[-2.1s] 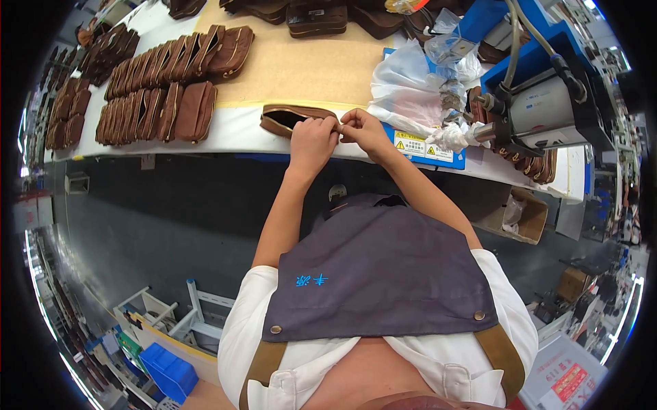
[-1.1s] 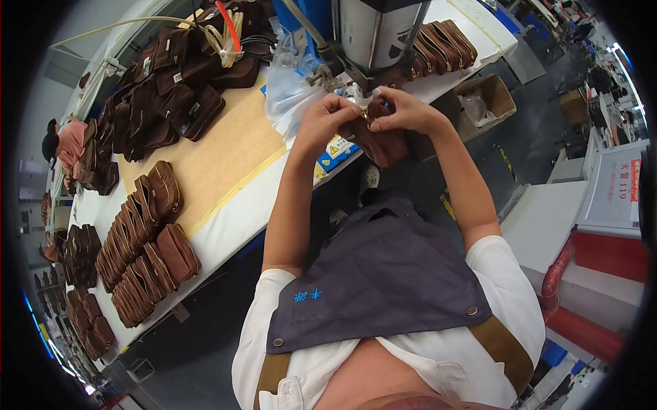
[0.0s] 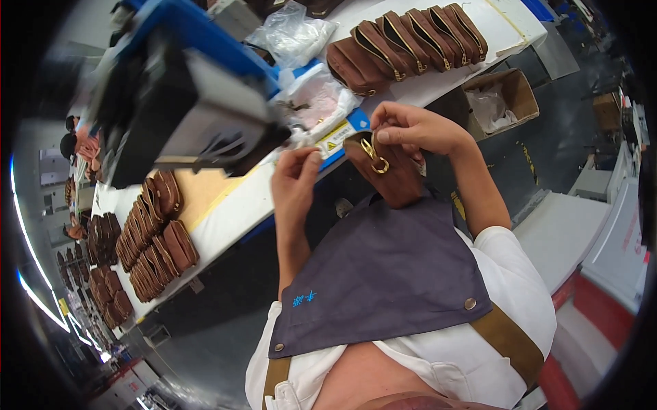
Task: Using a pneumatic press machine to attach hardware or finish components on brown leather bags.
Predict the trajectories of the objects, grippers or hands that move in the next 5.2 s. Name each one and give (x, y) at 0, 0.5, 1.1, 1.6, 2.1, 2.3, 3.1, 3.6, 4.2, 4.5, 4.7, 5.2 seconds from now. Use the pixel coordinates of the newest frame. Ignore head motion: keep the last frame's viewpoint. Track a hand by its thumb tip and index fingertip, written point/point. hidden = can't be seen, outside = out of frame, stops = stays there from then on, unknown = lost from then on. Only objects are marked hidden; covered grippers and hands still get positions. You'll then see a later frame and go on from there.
brown leather zip bag: (387, 169) (451, 121) (514, 56) (477, 31) (473, 29) (476, 30) (423, 154) (263, 274) (195, 325) (169, 330) (158, 325) (130, 313)
short row of brown leather bags: (409, 46) (409, 46) (409, 46) (414, 44) (414, 45) (419, 47) (362, 232) (270, 324) (218, 350) (188, 354) (172, 350) (137, 335)
left hand: (316, 157)/(314, 151) (424, 98)/(421, 89) (344, 86)/(333, 81) (348, 70)/(335, 54) (392, 56)/(360, 38) (401, 60)/(373, 35) (356, 264)/(334, 231) (278, 342)/(261, 332) (238, 364)/(232, 362) (205, 368)/(198, 365) (184, 365)/(178, 359) (143, 348)/(137, 342)
right hand: (380, 137)/(377, 131) (444, 92)/(433, 84) (527, 52)/(519, 54) (487, 47)/(481, 43) (444, 37)/(458, 23) (451, 39)/(458, 21) (425, 176)/(398, 141) (270, 287)/(246, 274) (207, 333)/(199, 333) (181, 338)/(172, 337) (167, 334)/(159, 330) (137, 321)/(129, 315)

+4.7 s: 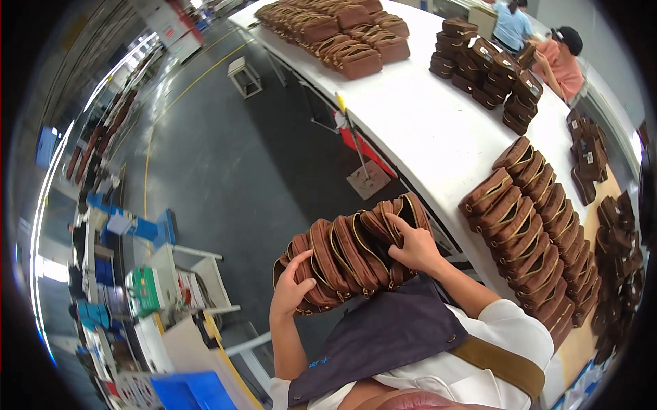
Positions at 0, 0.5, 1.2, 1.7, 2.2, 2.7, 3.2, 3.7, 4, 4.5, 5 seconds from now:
brown leather zip bag: (413, 225) (394, 113) (434, 136) (432, 140) (436, 148) (434, 150) (432, 123) (417, 73) (410, 25) (399, 20) (396, 18)
short row of brown leather bags: (351, 254) (329, 91) (391, 79) (392, 86) (379, 26) (403, 20) (403, 27) (397, 23) (390, 14) stops
left hand: (313, 283)/(312, 253) (294, 117)/(304, 98) (378, 85)/(396, 84) (395, 99)/(406, 87) (397, 47)/(411, 41) (418, 39)/(426, 32) (420, 46)/(423, 40) (415, 44)/(418, 39) (396, 13)/(399, 12) (372, 2)/(373, 3) (372, 4)/(377, 2)
right hand: (394, 247)/(389, 213) (373, 123)/(379, 98) (418, 126)/(440, 123) (403, 109)/(437, 120) (414, 129)/(443, 127) (412, 140)/(442, 136) (428, 118)/(451, 122) (417, 63)/(437, 66) (411, 19)/(423, 21) (377, 6)/(394, 8) (388, 14)/(405, 16)

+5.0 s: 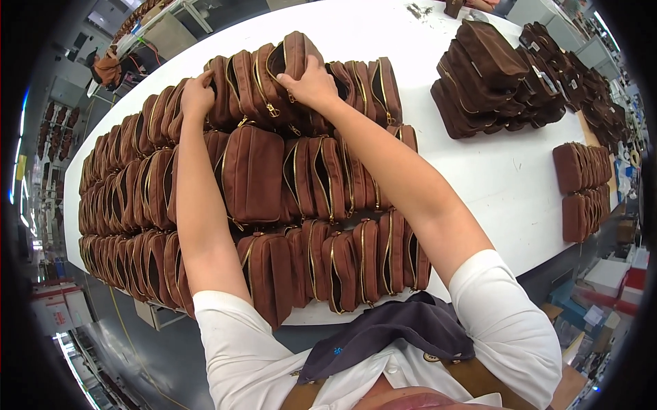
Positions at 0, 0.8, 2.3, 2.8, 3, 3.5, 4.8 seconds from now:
long row of brown leather bags: (585, 213) (585, 213) (585, 213) (585, 213) (586, 206) (586, 205) (594, 195)
brown leather zip bag: hidden hidden hidden (601, 199) (601, 199) (602, 201) (614, 195)
brown leather zip bag: hidden hidden hidden (593, 192) (593, 192) (592, 196) (611, 196)
left hand: (209, 82)/(210, 69) (224, 76)/(211, 76) (515, 329)/(517, 317) (570, 215)/(569, 203) (564, 201)/(562, 186) (559, 203)/(550, 200) (596, 209)/(593, 205)
right hand: (286, 75)/(314, 54) (362, 73)/(378, 63) (481, 341)/(479, 340) (516, 307)/(513, 305) (551, 288)/(550, 290) (601, 206)/(601, 202) (609, 195)/(608, 190)

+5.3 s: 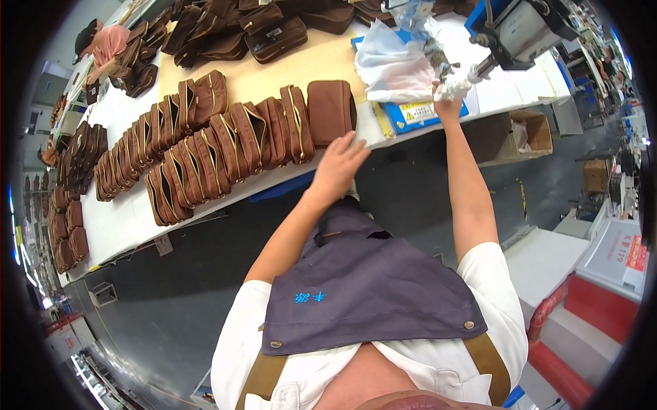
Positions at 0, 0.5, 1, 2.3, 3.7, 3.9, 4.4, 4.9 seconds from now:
brown leather zip bag: (332, 112) (315, 116) (309, 104) (332, 103) (365, 92) (359, 99) (357, 123) (391, 145)
left hand: (349, 162)/(361, 150) (353, 146)/(350, 134) (329, 106)/(319, 100) (356, 126)/(345, 101) (363, 84)/(357, 83) (378, 98)/(368, 90) (396, 128)/(391, 113) (423, 144)/(420, 136)
right hand: (430, 87)/(433, 87) (426, 97)/(432, 95) (421, 94)/(426, 90) outside (458, 66)/(458, 51) (438, 119)/(435, 119) (407, 120)/(403, 114) (427, 144)/(419, 122)

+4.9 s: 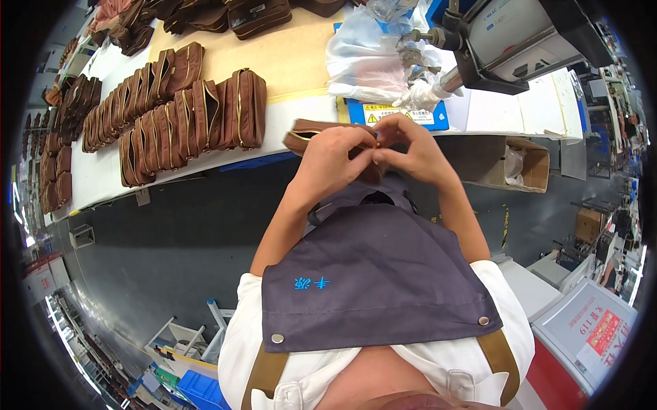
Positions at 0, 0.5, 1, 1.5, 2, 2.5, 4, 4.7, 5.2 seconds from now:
brown leather zip bag: (334, 147) (417, 159) (432, 126) (427, 126) (430, 130) (498, 149) (481, 79) stops
brown leather zip bag: (247, 109) (247, 109) (247, 109) (247, 109) (247, 109) (247, 109) (247, 109) (247, 100) (256, 94)
left hand: (371, 153)/(370, 143) (422, 140)/(418, 130) (425, 83)/(418, 85) (428, 81)/(424, 87) (429, 85)/(425, 91) (281, 106)/(275, 95) (375, 113)/(377, 102) (262, 116)/(247, 103) (253, 110)/(250, 102)
right hand: (377, 154)/(377, 126) (421, 157)/(426, 141) (436, 114)/(431, 94) (437, 112)/(427, 93) (432, 118)/(435, 89) (512, 130)/(515, 117) (421, 109)/(424, 94) (424, 71)/(417, 62) (491, 9)/outside

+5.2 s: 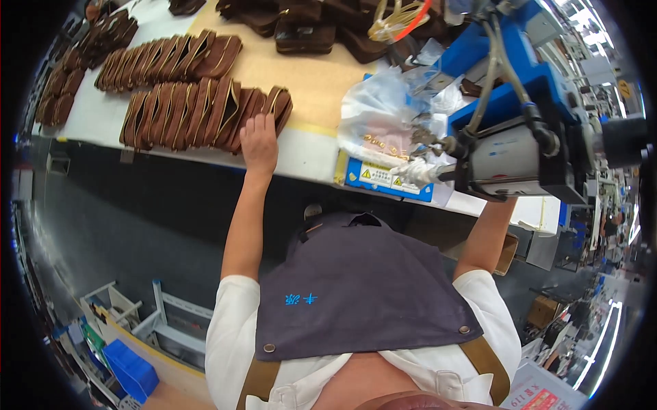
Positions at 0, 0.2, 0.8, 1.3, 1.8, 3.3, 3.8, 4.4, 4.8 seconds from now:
brown leather zip bag: (275, 113) (272, 137) (288, 145) (286, 154) (296, 193) (387, 263) (417, 208) (416, 198) (421, 205)
left hand: (267, 126)/(267, 118) (267, 137)/(261, 131) (300, 179)/(308, 160) (314, 170)/(316, 168) (291, 173)/(285, 164) (404, 241)/(406, 237) (422, 161)/(419, 165) (424, 153)/(422, 156) (414, 170)/(411, 170)
right hand: (508, 111)/(508, 91) (545, 69)/(544, 53) (529, 1)/outside (518, 10)/outside (425, 202)/(423, 197) (396, 261)/(393, 234) (417, 192)/(424, 167) (425, 183)/(424, 159) (413, 201)/(440, 180)

